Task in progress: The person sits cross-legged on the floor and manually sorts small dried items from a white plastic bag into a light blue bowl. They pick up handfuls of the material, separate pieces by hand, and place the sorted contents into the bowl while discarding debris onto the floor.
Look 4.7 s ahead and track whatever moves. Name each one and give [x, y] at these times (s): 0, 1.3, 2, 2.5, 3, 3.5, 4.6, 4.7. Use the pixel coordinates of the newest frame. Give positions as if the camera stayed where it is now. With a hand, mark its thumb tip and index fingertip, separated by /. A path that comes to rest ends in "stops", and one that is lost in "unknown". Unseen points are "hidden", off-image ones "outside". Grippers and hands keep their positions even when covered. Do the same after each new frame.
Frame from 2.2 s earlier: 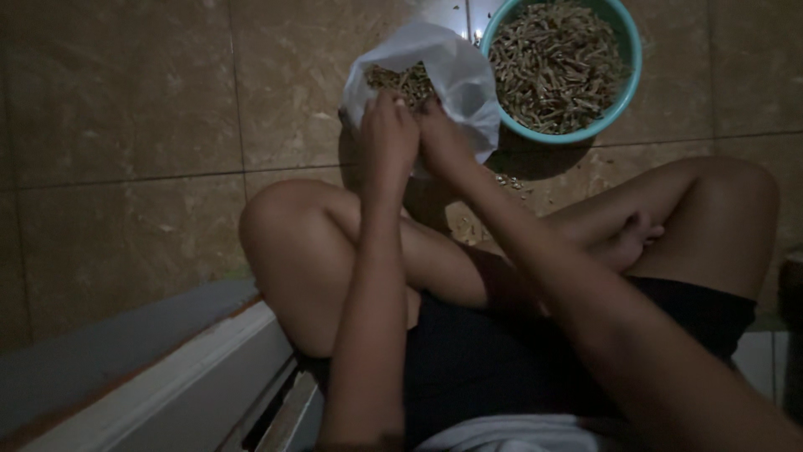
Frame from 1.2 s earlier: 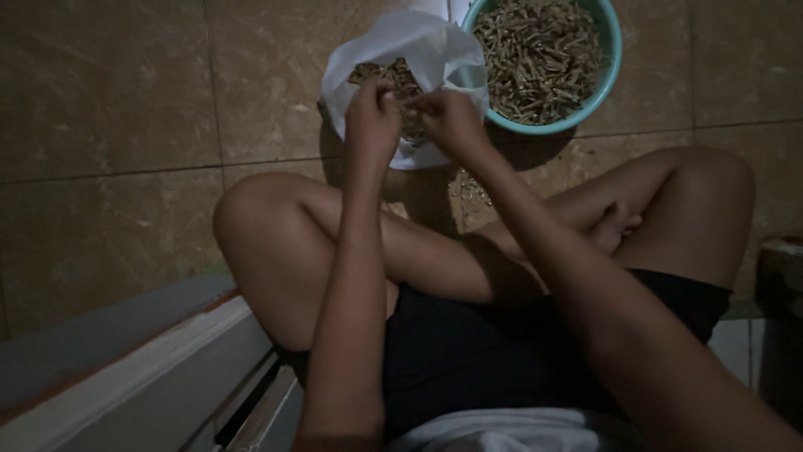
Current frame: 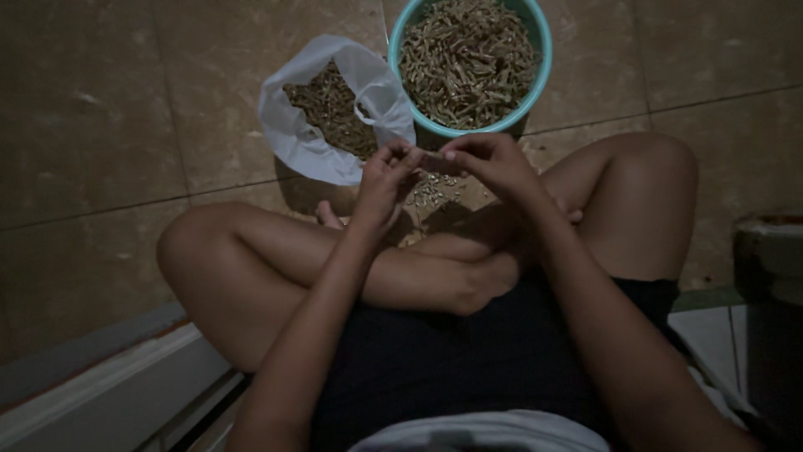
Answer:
small dried fish: [432, 156] [455, 163] hidden hidden hidden hidden hidden hidden
left hand: [412, 154]/[408, 149] [433, 183]/[435, 171] [387, 144]/[382, 131] [320, 137]/[312, 136] [312, 135]/[310, 136] [304, 137]/[306, 127] [440, 169]/[449, 159] [439, 168]/[447, 157]
right hand: [449, 157]/[446, 155] [463, 156]/[466, 156] [462, 119]/[467, 111] [364, 153]/[361, 145] [342, 140]/[351, 139] [334, 134]/[335, 124] [457, 162]/[454, 158] [456, 161]/[453, 157]

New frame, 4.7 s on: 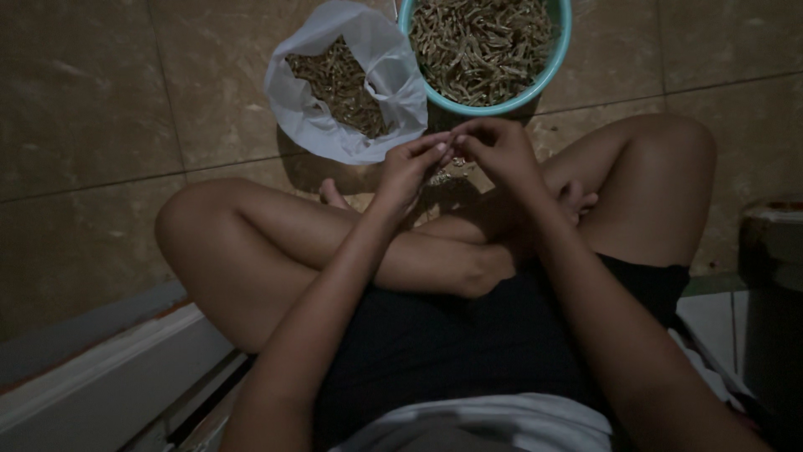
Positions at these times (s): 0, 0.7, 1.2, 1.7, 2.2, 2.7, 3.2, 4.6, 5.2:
small bunch of dried fish: [449, 147] [451, 142] [444, 142] [447, 145] [424, 154] [440, 143] [451, 140] [447, 139] [452, 144]
left hand: [441, 146]/[449, 134] [438, 143]/[445, 133] [436, 144]/[439, 132] [436, 142]/[440, 132] [418, 130]/[434, 131] [411, 128]/[438, 130] [432, 140]/[446, 133] [433, 137]/[444, 139] [436, 145]/[442, 151]
right hand: [459, 138]/[456, 134] [460, 134]/[457, 134] [466, 138]/[470, 133] [457, 142]/[460, 138] [479, 113]/[480, 101] [456, 139]/[457, 131] [458, 133]/[456, 135] [460, 131]/[454, 134] [469, 131]/[473, 131]

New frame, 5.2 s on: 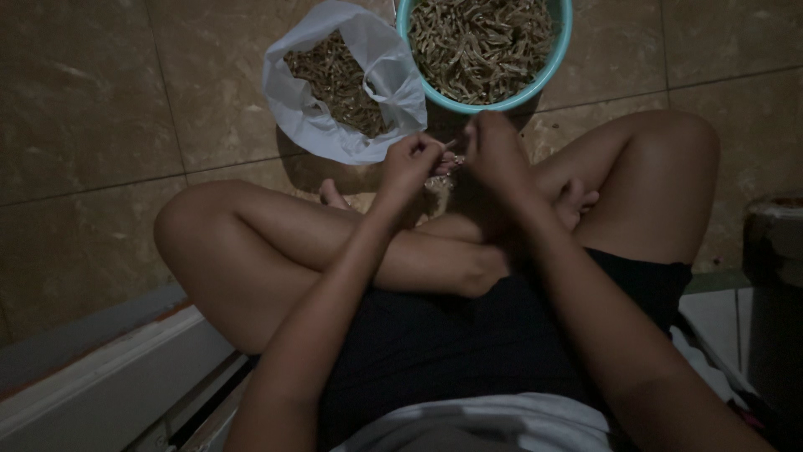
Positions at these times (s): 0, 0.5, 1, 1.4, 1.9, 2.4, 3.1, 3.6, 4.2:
left hand: [437, 144]/[442, 150] [424, 137]/[433, 137] [434, 138]/[438, 136] [434, 137]/[439, 136] [443, 140]/[442, 141] [434, 284]/[443, 290] [388, 209]/[401, 202] [296, 147]/[297, 130] [254, 118]/[239, 92]
right hand: [469, 130]/[473, 129] [454, 146]/[453, 135] [454, 140]/[455, 132] [459, 139]/[458, 120] [451, 141]/[450, 131] [481, 106]/[483, 96] [359, 123]/[361, 113] [303, 105]/[293, 87] [317, 109]/[322, 102]

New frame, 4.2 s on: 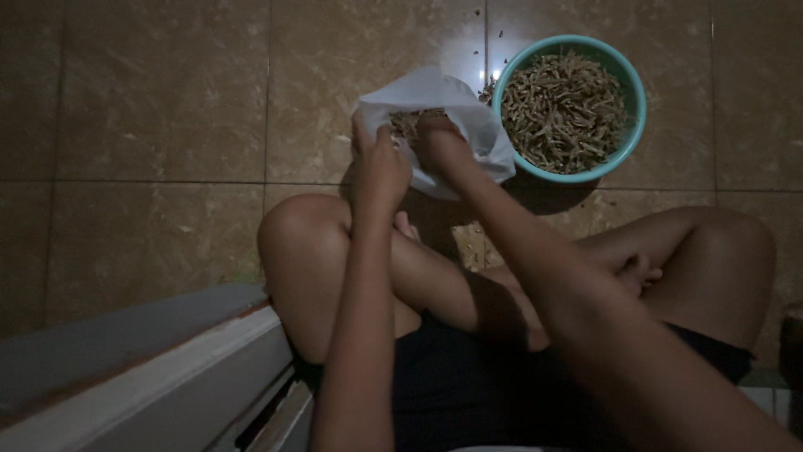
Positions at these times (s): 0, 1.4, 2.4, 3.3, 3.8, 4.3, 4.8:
handful of dried fish: hidden [520, 212] [486, 200] [523, 197] [532, 198] [532, 193] [510, 193]
left hand: [394, 145]/[385, 121] [513, 194]/[523, 193] [482, 167]/[490, 173] [521, 194]/[522, 192] [530, 197]/[526, 199] [527, 194]/[530, 197] [507, 185]/[504, 194]
right hand: [419, 147]/[423, 143] [545, 199]/[548, 187] [533, 210]/[539, 205] [539, 196]/[533, 197] [545, 190]/[538, 194] [546, 185]/[538, 189] [550, 201]/[551, 199]

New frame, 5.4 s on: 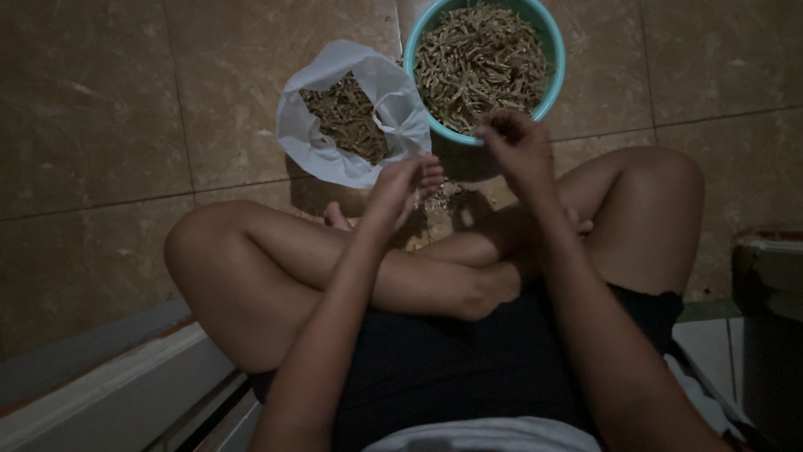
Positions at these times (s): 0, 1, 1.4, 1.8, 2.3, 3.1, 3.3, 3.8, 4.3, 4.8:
handful of dried fish: [418, 191] [414, 185] [439, 170] [442, 165] [414, 183] [414, 171] [415, 170] [419, 169] [445, 167] [438, 165]
left hand: [420, 157]/[436, 161] [408, 152]/[426, 159] [428, 167]/[430, 159] [427, 166]/[429, 161] [403, 145]/[424, 160] [398, 143]/[423, 161] [398, 141]/[420, 160] [398, 140]/[414, 158] [442, 168]/[441, 162] [421, 156]/[428, 159]
right hand: [479, 134]/[483, 126] [439, 175]/[441, 166] [449, 167]/[446, 168] [456, 166]/[455, 162] [481, 129]/[487, 113] [422, 196]/[420, 182] [427, 195]/[426, 182] [430, 179]/[436, 164] [445, 174]/[450, 157] [454, 165]/[461, 139]

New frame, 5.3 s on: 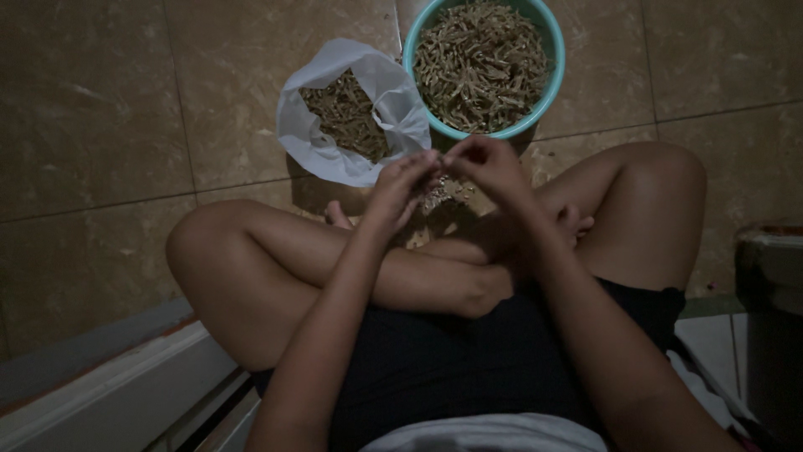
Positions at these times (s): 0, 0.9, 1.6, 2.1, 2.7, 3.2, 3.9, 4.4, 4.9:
handful of dried fish: [439, 161] [425, 173] [434, 155] [441, 162] [439, 163] [438, 159] [441, 160] hidden hidden
left hand: [425, 156]/[435, 156] [413, 153]/[434, 140] [423, 154]/[430, 156] [428, 160]/[435, 160] [427, 154]/[425, 157] [425, 157]/[428, 157] [426, 155]/[428, 154] [285, 120]/[308, 108] [227, 129]/[244, 107]
right hand: [451, 159]/[453, 155] [433, 174]/[429, 157] [445, 157]/[442, 149] [451, 162]/[443, 161] [454, 169]/[452, 164] [449, 160]/[445, 161] [455, 158]/[454, 154] [457, 82]/[461, 76] [330, 160]/[328, 148]

